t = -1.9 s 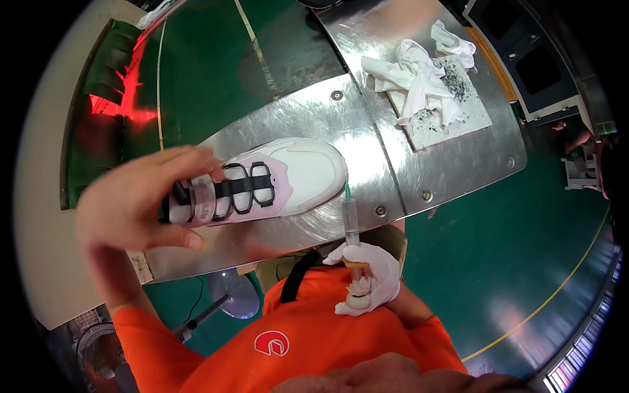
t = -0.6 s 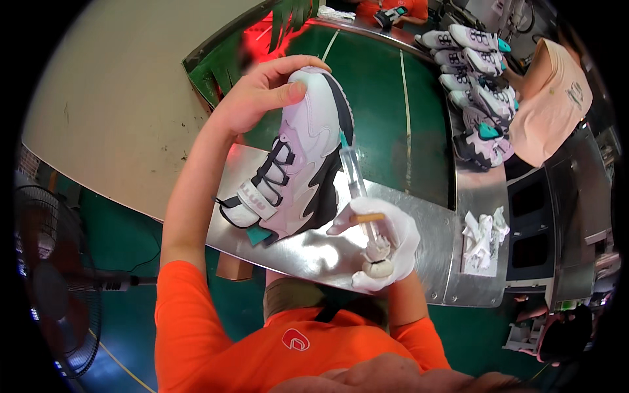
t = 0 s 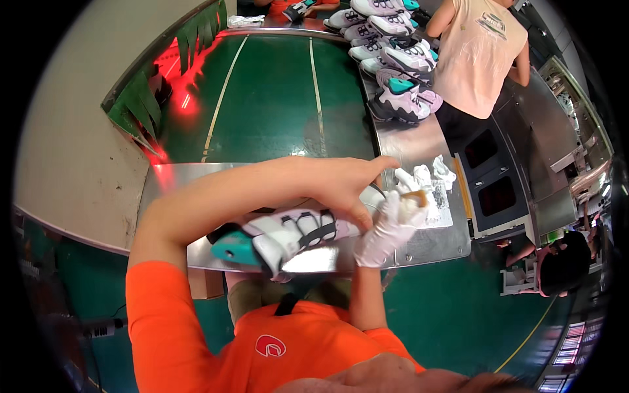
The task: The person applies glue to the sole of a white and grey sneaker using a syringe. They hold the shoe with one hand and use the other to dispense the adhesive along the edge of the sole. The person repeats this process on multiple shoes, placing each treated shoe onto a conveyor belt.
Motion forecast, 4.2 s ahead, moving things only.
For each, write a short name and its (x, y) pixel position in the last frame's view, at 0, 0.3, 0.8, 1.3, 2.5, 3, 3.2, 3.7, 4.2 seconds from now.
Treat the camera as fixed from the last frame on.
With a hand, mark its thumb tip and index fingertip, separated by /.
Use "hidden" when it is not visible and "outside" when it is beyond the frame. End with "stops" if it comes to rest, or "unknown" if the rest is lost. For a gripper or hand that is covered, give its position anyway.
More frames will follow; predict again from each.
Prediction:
glue syringe with green tip: (413, 201) (397, 207) (401, 189) (320, 151) (336, 182) (407, 242) (394, 241) (410, 246) (394, 280)
white, lilac and grey sneaker: (295, 234) (297, 212) (291, 238) (289, 237) (287, 235) (300, 231) (290, 233) (283, 241) (285, 248)
left hand: (363, 229)/(395, 167) (335, 283)/(379, 218) (272, 270)/(286, 266) (275, 268)/(291, 264) (278, 269)/(290, 260) (279, 266)/(294, 253) (271, 273)/(289, 261) (276, 290)/(292, 284) (286, 293)/(298, 286)
right hand: (387, 194)/(414, 187) (376, 193)/(410, 195) (379, 201)/(398, 169) (317, 192)/(313, 156) (321, 210)/(330, 177) (388, 265)/(410, 226) (374, 274)/(385, 233) (390, 260)/(407, 229) (392, 330)/(391, 278)

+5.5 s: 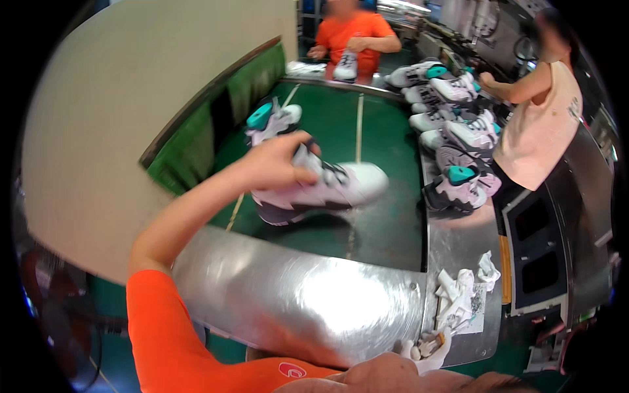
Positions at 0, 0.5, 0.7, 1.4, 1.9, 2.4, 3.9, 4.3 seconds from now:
glue syringe with green tip: (429, 344) (428, 349) (427, 335) (440, 309) (433, 322) (431, 319) (432, 321) (428, 332)
white, lilac and grey sneaker: (316, 189) (278, 130) (260, 130) stops
left hand: (311, 180)/(309, 155) (297, 124)/(296, 99) (377, 194)/(390, 174) (115, 344)/(114, 340) (169, 304)/(172, 299) (193, 323)/(200, 318) unknown
right hand: (411, 343)/(444, 330) (417, 345)/(434, 338) (422, 329)/(419, 332) (417, 310)/(445, 295) (406, 322)/(439, 314) (403, 322)/(440, 307) (404, 329)/(431, 313) (400, 341)/(430, 325)

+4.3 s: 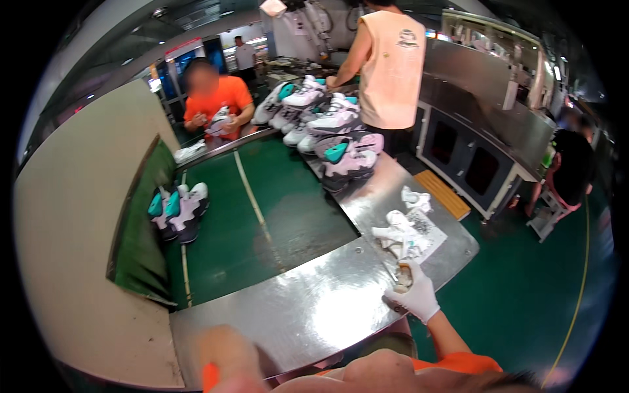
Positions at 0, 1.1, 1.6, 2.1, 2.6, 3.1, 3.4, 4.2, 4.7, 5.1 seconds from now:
glue syringe with green tip: (404, 271) (402, 262) (400, 264) (401, 262) (401, 263) (388, 269) (389, 268) (413, 260) (416, 253) (409, 258)
right hand: (387, 293)/(402, 267) (384, 278)/(398, 252) (382, 277)/(396, 252) (383, 277)/(397, 253) (382, 277)/(398, 251) (372, 285)/(387, 259) (373, 283)/(389, 258) (425, 270)/(412, 254) (442, 253)/(419, 245) (428, 259)/(411, 252)

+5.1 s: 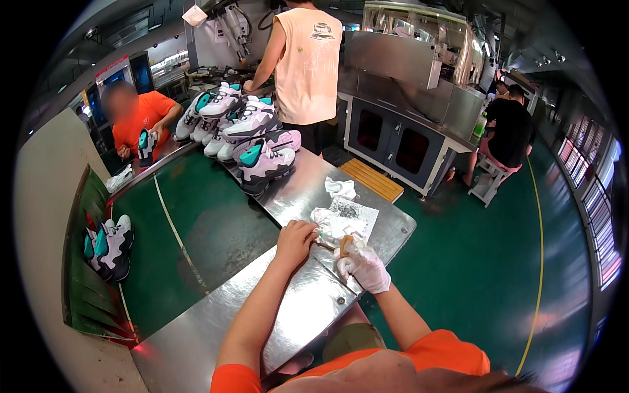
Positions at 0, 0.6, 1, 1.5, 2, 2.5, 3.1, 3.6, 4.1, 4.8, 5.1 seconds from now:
glue syringe with green tip: (339, 250) (342, 256) (348, 264) (344, 265) (339, 258) (339, 255) (334, 263) (285, 294) (280, 297) (275, 297) (275, 298)
white, lilac and grey sneaker: (147, 145) (147, 145) (215, 209) (215, 214) (239, 303) (268, 337) (266, 337) (264, 341) stops
left hand: (316, 234)/(315, 228) (290, 241)/(284, 223) (198, 165)/(181, 170) (198, 188)/(186, 181) (228, 349)/(235, 339) (247, 377)/(265, 372) (246, 367)/(259, 359) stops
right hand: (359, 247)/(341, 243) (339, 273)/(339, 245) (334, 287)/(340, 253) (328, 287)/(337, 256) (328, 283)/(330, 253) (340, 280)/(331, 251) (334, 289)/(323, 261) (343, 287)/(289, 294) (337, 282)/(284, 294) (313, 282)/(285, 295) (313, 290)/(286, 299)

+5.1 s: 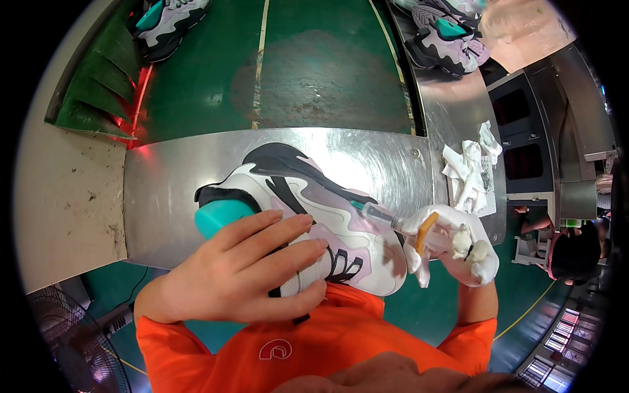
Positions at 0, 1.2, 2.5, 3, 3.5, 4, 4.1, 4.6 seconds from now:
glue syringe with green tip: (403, 225) (440, 251) (439, 254) (439, 260) (449, 268) (427, 262) (422, 259) (395, 257)
white, lilac and grey sneaker: (305, 221) (322, 228) (328, 228) (329, 228) (326, 228) (355, 211) (358, 205) (381, 196)
left hand: (294, 279)/(315, 286) (281, 263)/(298, 257) (301, 315)/(305, 282) (304, 311)/(306, 283) (289, 311)/(309, 281) (306, 269)/(332, 223) (312, 255)/(328, 203) (398, 211)/(408, 162)
right hand: (472, 280)/(404, 227) (498, 300)/(433, 250) (471, 298)/(444, 253) (477, 309)/(440, 261) (473, 319)/(447, 267) (413, 333)/(424, 263) (406, 330)/(418, 261) (378, 318)/(387, 263)

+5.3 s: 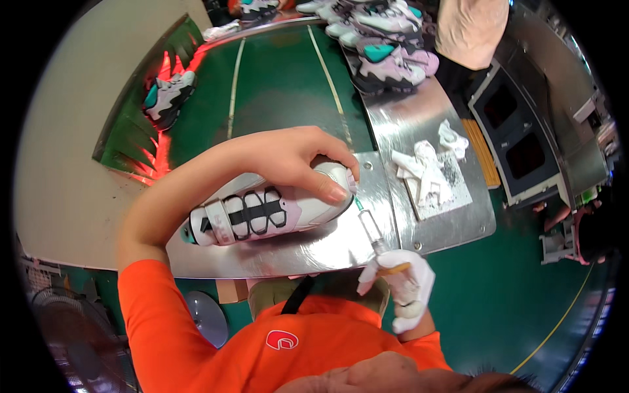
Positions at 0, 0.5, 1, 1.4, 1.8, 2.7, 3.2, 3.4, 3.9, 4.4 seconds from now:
glue syringe with green tip: (381, 250) (227, 178) (234, 164) (287, 106) (378, 85) (365, 71) outside (385, 90) (425, 204) (427, 210)
white, lilac and grey sneaker: (270, 206) (200, 213) (219, 198) (224, 190) (270, 205) (312, 220) (256, 198) (231, 198) (192, 99) (176, 98)
left hand: (337, 203)/(349, 179) (170, 168)/(199, 123) (176, 150)/(190, 134) (185, 138)/(191, 116) (289, 149)/(256, 76) (365, 179)/(281, 61) (263, 151)/(202, 62) (218, 167)/(224, 107) (148, 90)/(155, 94) (170, 123)/(164, 134)
right hand: (388, 334)/(376, 259) (317, 306)/(232, 180) (264, 205)/(248, 161) (315, 161)/(296, 97) (354, 121)/(371, 60) (330, 94)/(356, 61) (192, 34)/outside (346, 125)/(372, 66) (400, 212)/(427, 192) (402, 215)/(430, 193)

